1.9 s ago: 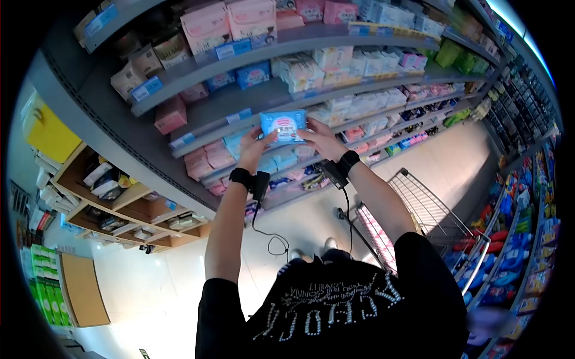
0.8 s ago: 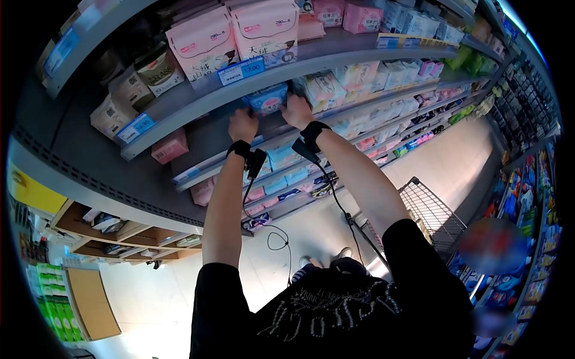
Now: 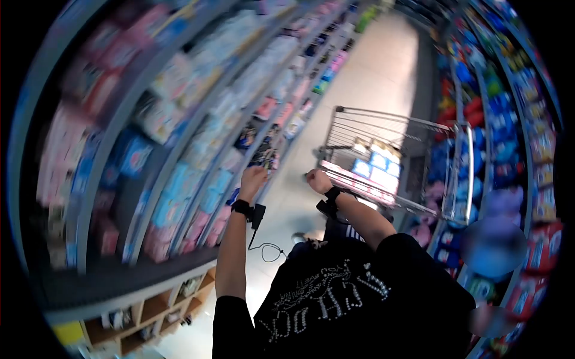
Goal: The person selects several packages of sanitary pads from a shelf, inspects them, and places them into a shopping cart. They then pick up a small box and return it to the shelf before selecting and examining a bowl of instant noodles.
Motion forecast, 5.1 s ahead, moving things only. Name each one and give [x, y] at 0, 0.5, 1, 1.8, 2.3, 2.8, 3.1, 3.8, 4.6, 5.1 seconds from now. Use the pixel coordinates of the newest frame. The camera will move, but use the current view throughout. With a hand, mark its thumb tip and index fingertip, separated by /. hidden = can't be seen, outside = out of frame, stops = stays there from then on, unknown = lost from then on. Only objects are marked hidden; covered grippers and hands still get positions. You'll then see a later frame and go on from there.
blue sanitary pad pack: [362, 168] [362, 168] [362, 165] [364, 158] [357, 140] [366, 128] [372, 132] [378, 134] [333, 126] [205, 156]
left hand: [265, 170]/[265, 170] [358, 165]/[358, 166] [343, 157]/[342, 160] [334, 163]/[331, 163] [363, 139]/[351, 135] [360, 125]/[359, 126] [360, 129]/[359, 130] [367, 132]/[365, 130] [329, 132]/[321, 129] [206, 164]/[195, 161]
right hand: [309, 178]/[307, 177] [373, 172]/[371, 169] [358, 161]/[368, 164] [363, 151]/[372, 155] [361, 137]/[361, 135] [383, 124]/[373, 125] [390, 127]/[383, 124] [395, 131]/[389, 127] [349, 114]/[342, 113] [220, 147]/[210, 134]

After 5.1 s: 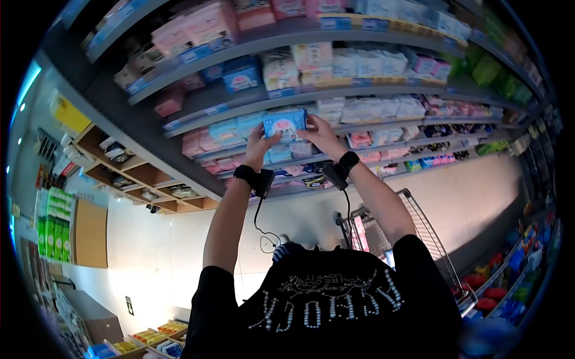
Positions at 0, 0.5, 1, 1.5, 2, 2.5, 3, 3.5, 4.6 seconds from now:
blue sanitary pad pack: [285, 126] [232, 81] [246, 85] stops
blue sanitary pad pack: [394, 258] [394, 258] [394, 258] [394, 258] [394, 258] [395, 256] [396, 255] [396, 251] [341, 233]
left hand: [280, 131]/[276, 122] [225, 91]/[219, 78] [239, 106]/[227, 91] [323, 193]/[325, 191] [372, 241]/[371, 240] [366, 227]/[362, 226] [366, 228]/[362, 229] [367, 235]/[365, 234] [333, 229]/[339, 227]
right hand: [299, 130]/[302, 116] [246, 85]/[245, 63] [266, 106]/[261, 95] [379, 235]/[378, 232] [387, 275]/[387, 275] [393, 251]/[402, 255] [394, 250]/[404, 254] [398, 247]/[402, 258] [353, 244]/[351, 237]

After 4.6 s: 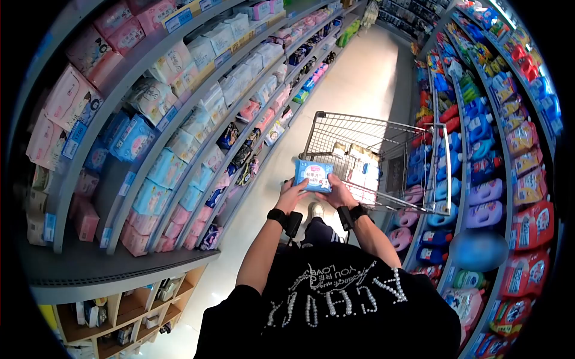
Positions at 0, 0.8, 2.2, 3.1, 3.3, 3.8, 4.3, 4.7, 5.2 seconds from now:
blue sanitary pad pack: [314, 176] [361, 184] [104, 198] [105, 172] stops
left hand: [306, 179]/[306, 175] [348, 181]/[349, 177] [111, 218]/[99, 210] [102, 191]/[96, 189] [118, 193]/[113, 188] [299, 180]/[298, 178] [338, 167]/[336, 168] stops
right hand: [331, 172]/[323, 171] [381, 187]/[372, 183] [118, 193]/[110, 174] [114, 173]/[112, 170] [159, 180]/[156, 183] [343, 178]/[340, 177] [378, 178]/[380, 177] [368, 170]/[372, 167] [368, 167]/[377, 163]

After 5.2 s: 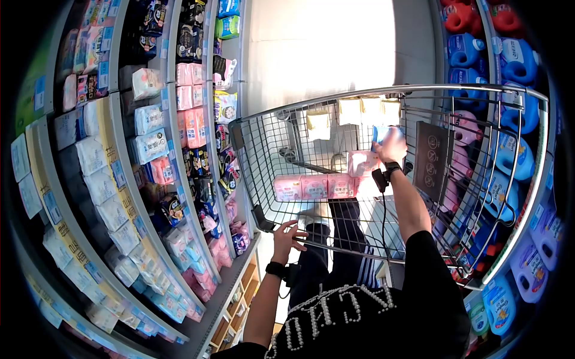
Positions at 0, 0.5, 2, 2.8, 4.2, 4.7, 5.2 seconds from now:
blue sanitary pad pack: [385, 137] [344, 153] [290, 330] [180, 337] [156, 334] stops
left hand: [296, 224]/[298, 220] [300, 231]/[299, 223] [269, 331]/[271, 323] [186, 342]/[176, 337] [244, 289]/[242, 281] [273, 258]/[273, 248] [312, 223]/[312, 215]
right hand: [376, 142]/[393, 126] [338, 157]/[360, 136] [311, 342]/[302, 335] [185, 343]/[175, 337] [292, 262]/[288, 256] [356, 218]/[354, 214] [369, 181]/[384, 162]

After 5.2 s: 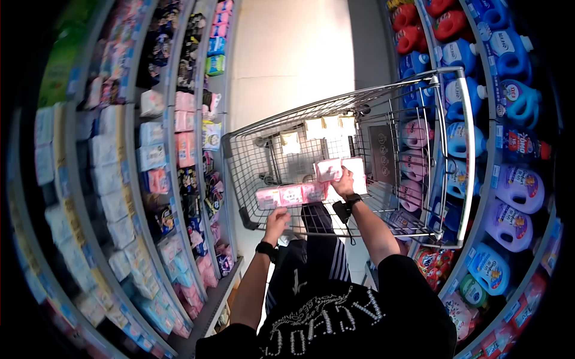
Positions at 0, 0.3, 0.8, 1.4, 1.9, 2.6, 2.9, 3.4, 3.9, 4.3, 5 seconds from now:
pale pink sanitary pad pack: [329, 170] [328, 169] [304, 167] [226, 270] [200, 317] [195, 328] [196, 329] [196, 334] [191, 337] [173, 358] [159, 355]
left hand: [288, 212]/[287, 208] [284, 210]/[284, 206] [275, 208]/[272, 200] [231, 275]/[209, 263] [196, 325]/[196, 315] [191, 334]/[189, 325] [193, 338]/[191, 329] [194, 343]/[192, 335] [192, 350]/[189, 341] outside outside/[162, 358]
right hand: [332, 180]/[343, 163] [320, 165]/[332, 157] [300, 169]/[316, 158] [222, 282]/[227, 262] [198, 320]/[197, 311] [195, 336]/[189, 326] [195, 336]/[190, 327] [196, 340]/[191, 332] [189, 341]/[186, 333] outside outside

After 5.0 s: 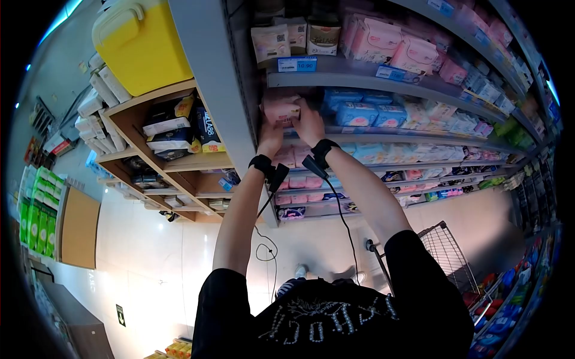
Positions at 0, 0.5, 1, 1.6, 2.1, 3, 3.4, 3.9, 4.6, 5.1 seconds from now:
pale pink sanitary pad pack: [417, 298] [417, 298] [417, 298] [417, 298] [417, 297] [431, 247] [422, 229] [404, 210] [400, 201] [332, 138]
left hand: [279, 122]/[269, 108] [298, 172]/[293, 163] [402, 243]/[401, 241] [425, 257]/[424, 257] [420, 252]/[417, 252] [441, 244]/[433, 239] [431, 226]/[422, 222] [402, 202]/[401, 204] [390, 193]/[392, 193] [313, 136]/[317, 133]
right hand: [296, 116]/[299, 102] [335, 154]/[334, 145] [414, 275]/[414, 272] [432, 291]/[431, 291] [424, 289]/[426, 298] [437, 247]/[438, 248] [439, 232]/[434, 231] [420, 213]/[411, 211] [413, 206]/[409, 200] [345, 149]/[348, 131]

